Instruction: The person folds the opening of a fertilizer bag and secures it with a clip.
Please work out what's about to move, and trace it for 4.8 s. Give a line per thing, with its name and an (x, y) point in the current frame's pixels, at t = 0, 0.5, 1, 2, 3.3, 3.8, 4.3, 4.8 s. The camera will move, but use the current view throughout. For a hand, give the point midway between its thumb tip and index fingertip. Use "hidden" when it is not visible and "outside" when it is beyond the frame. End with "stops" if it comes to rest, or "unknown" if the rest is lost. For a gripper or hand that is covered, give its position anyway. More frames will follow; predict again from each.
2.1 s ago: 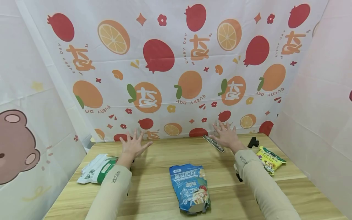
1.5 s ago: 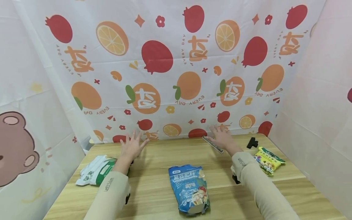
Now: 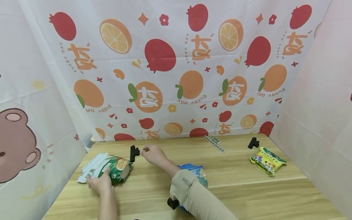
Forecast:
green and white fertilizer bag: (106, 169) (106, 168) (106, 169) (112, 172) (113, 174) (115, 172) (118, 167) (122, 163)
left hand: (87, 173) (92, 173) (96, 176) unknown
right hand: (131, 151) (121, 162) (113, 171) (117, 170) (119, 171) (121, 171) (125, 174) (125, 175)

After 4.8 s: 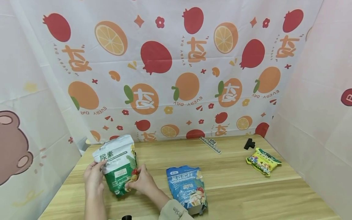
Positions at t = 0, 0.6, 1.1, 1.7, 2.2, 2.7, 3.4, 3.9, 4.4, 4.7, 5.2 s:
green and white fertilizer bag: (117, 166) (119, 165) (121, 166) (125, 165) (128, 163) (128, 164) (129, 165) (127, 165) stops
left hand: (92, 159) (94, 159) (95, 160) (99, 159) (104, 156) (102, 153) (100, 153) (98, 153) (98, 152) (98, 152) (107, 154)
right hand: (120, 178) (121, 177) (120, 175) (124, 173) (127, 170) (130, 154) (136, 147) (121, 153) stops

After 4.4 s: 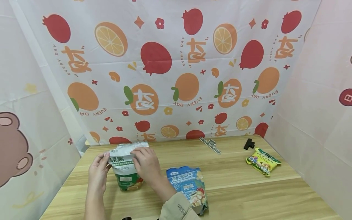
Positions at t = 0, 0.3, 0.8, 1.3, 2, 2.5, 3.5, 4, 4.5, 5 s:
green and white fertilizer bag: (127, 167) (127, 168) (127, 168) (128, 171) stops
left hand: (99, 153) (98, 153) (108, 154) (109, 157) (111, 159) (119, 158) (112, 158) (108, 158) (105, 158) (98, 159)
right hand: (121, 156) (121, 157) (122, 156) (125, 155) (127, 155) (122, 156) (132, 154) stops

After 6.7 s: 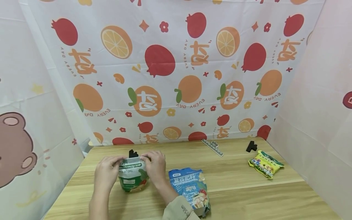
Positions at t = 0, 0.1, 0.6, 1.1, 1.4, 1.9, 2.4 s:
left hand: (112, 159) (113, 159) (120, 159) (121, 159) (121, 159) (118, 157) (103, 148)

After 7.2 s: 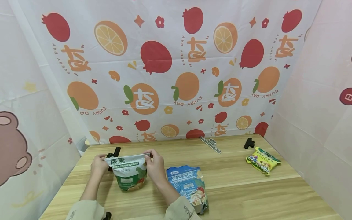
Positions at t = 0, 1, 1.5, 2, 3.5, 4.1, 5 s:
black bag clip: (114, 154) (117, 139) (128, 148) (129, 153) stops
left hand: (97, 157) (106, 134) (119, 146) (122, 151) (121, 145) (120, 148) (121, 152)

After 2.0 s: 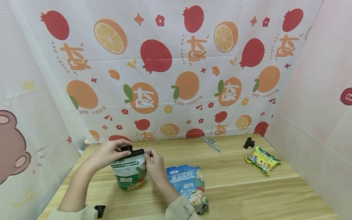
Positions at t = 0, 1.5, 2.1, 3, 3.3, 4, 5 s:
left hand: (122, 150) (120, 145) (119, 148) (121, 151) (122, 152) (121, 154) (103, 147)
right hand: (134, 154) (134, 154) (134, 154) (135, 154) (135, 154) (135, 155) (130, 164)

